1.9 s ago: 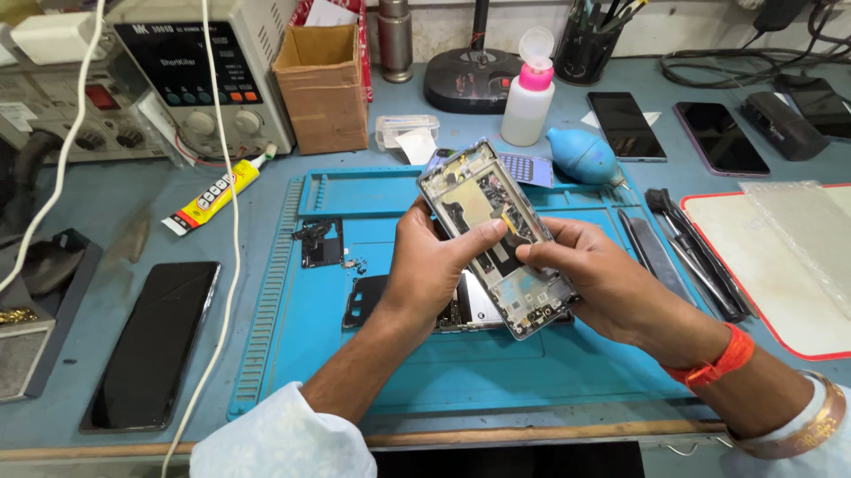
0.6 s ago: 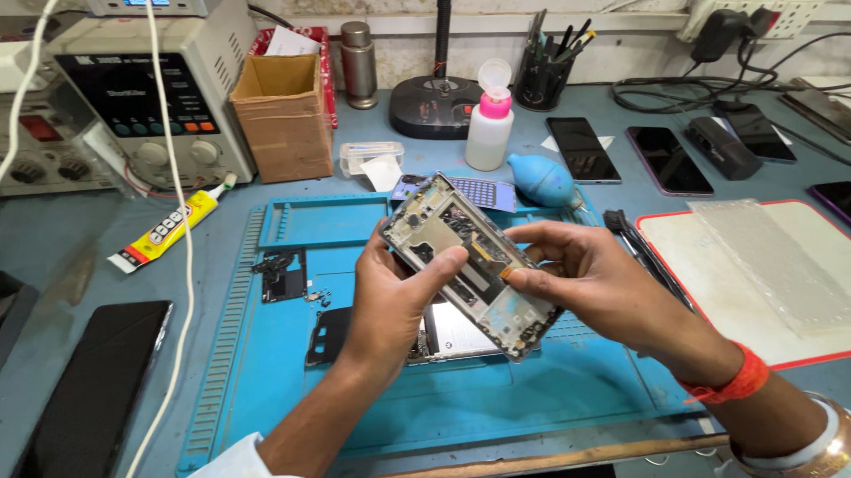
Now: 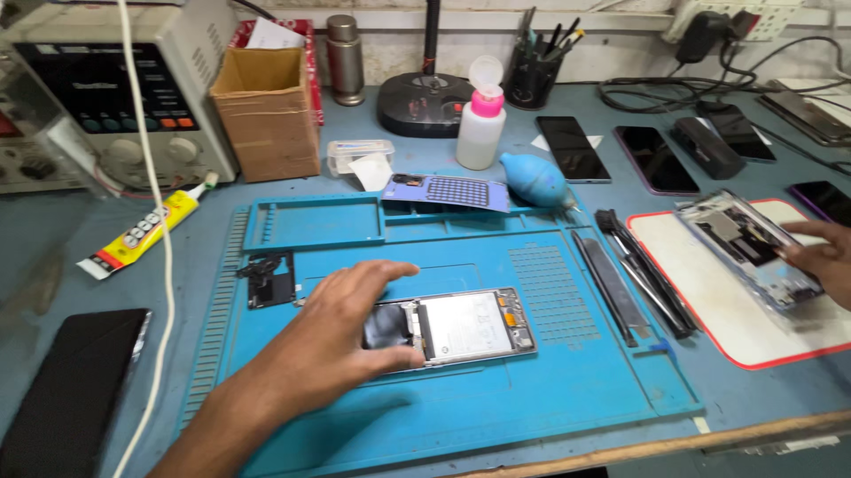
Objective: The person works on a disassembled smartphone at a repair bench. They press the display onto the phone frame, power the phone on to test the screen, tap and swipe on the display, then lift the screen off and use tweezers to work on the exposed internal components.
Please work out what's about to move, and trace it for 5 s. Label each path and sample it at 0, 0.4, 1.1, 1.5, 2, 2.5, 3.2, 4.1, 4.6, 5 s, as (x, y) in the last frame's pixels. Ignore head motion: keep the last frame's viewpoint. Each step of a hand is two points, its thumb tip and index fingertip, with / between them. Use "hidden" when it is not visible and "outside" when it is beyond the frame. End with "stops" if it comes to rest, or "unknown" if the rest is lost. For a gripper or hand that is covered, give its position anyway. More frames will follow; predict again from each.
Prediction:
empty silver phone frame: (749, 250) (731, 232) (724, 226) stops
opened smartphone with battery and black foil flap: (439, 329) (447, 329) (457, 297) (449, 265) (436, 300) (440, 308) (446, 312) (473, 316) stops
left hand: (423, 367)/(410, 270) (416, 391)/(423, 285) (403, 309)/(361, 182) (413, 224)/(463, 225) (406, 242)/(466, 258) (467, 293)/(472, 265) (461, 290)/(460, 256) (496, 320)/(501, 285) (501, 326)/(508, 295) (504, 325)/(513, 293)
right hand: (765, 230)/(758, 207) (683, 239)/(691, 191) (496, 281)/(470, 283) (489, 267)/(468, 261) (483, 306)/(478, 304) (495, 276)/(488, 203) (549, 277)/(538, 252) (646, 281)/(637, 244) (646, 285)/(657, 275) (640, 274)/(663, 276)

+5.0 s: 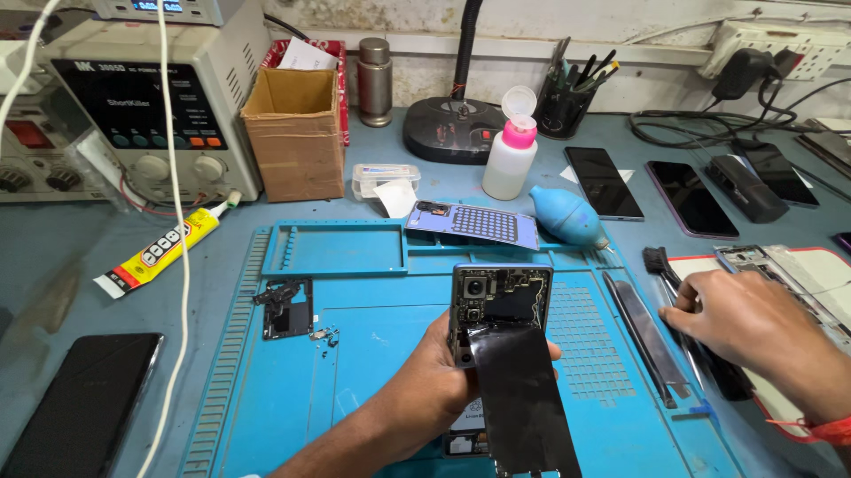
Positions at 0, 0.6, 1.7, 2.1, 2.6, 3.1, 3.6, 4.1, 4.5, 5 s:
opened smartphone with battery and black foil flap: (500, 362) (490, 352) (475, 355) (477, 355) (475, 353) (475, 353) (472, 352) stops
silver metal tweezers: (683, 332) (683, 274) (618, 266) (620, 269) (601, 262) (609, 269) (602, 266) (589, 263) (578, 265) (594, 264)
left hand: (528, 371)/(537, 336) (518, 347)/(518, 318) (505, 351)/(514, 330) (506, 344)/(522, 335) (503, 335)/(516, 325) (506, 339)/(521, 325) (502, 339)/(518, 328) (495, 335)/(505, 318) stops
right hand: (668, 317)/(692, 319) (679, 266)/(678, 274) (592, 277)/(605, 257) (592, 281)/(604, 260) (591, 271)/(587, 258) (590, 282)/(592, 266) (587, 278)/(584, 263) (584, 268)/(577, 261) (580, 269)/(575, 261) (588, 272)/(583, 260)

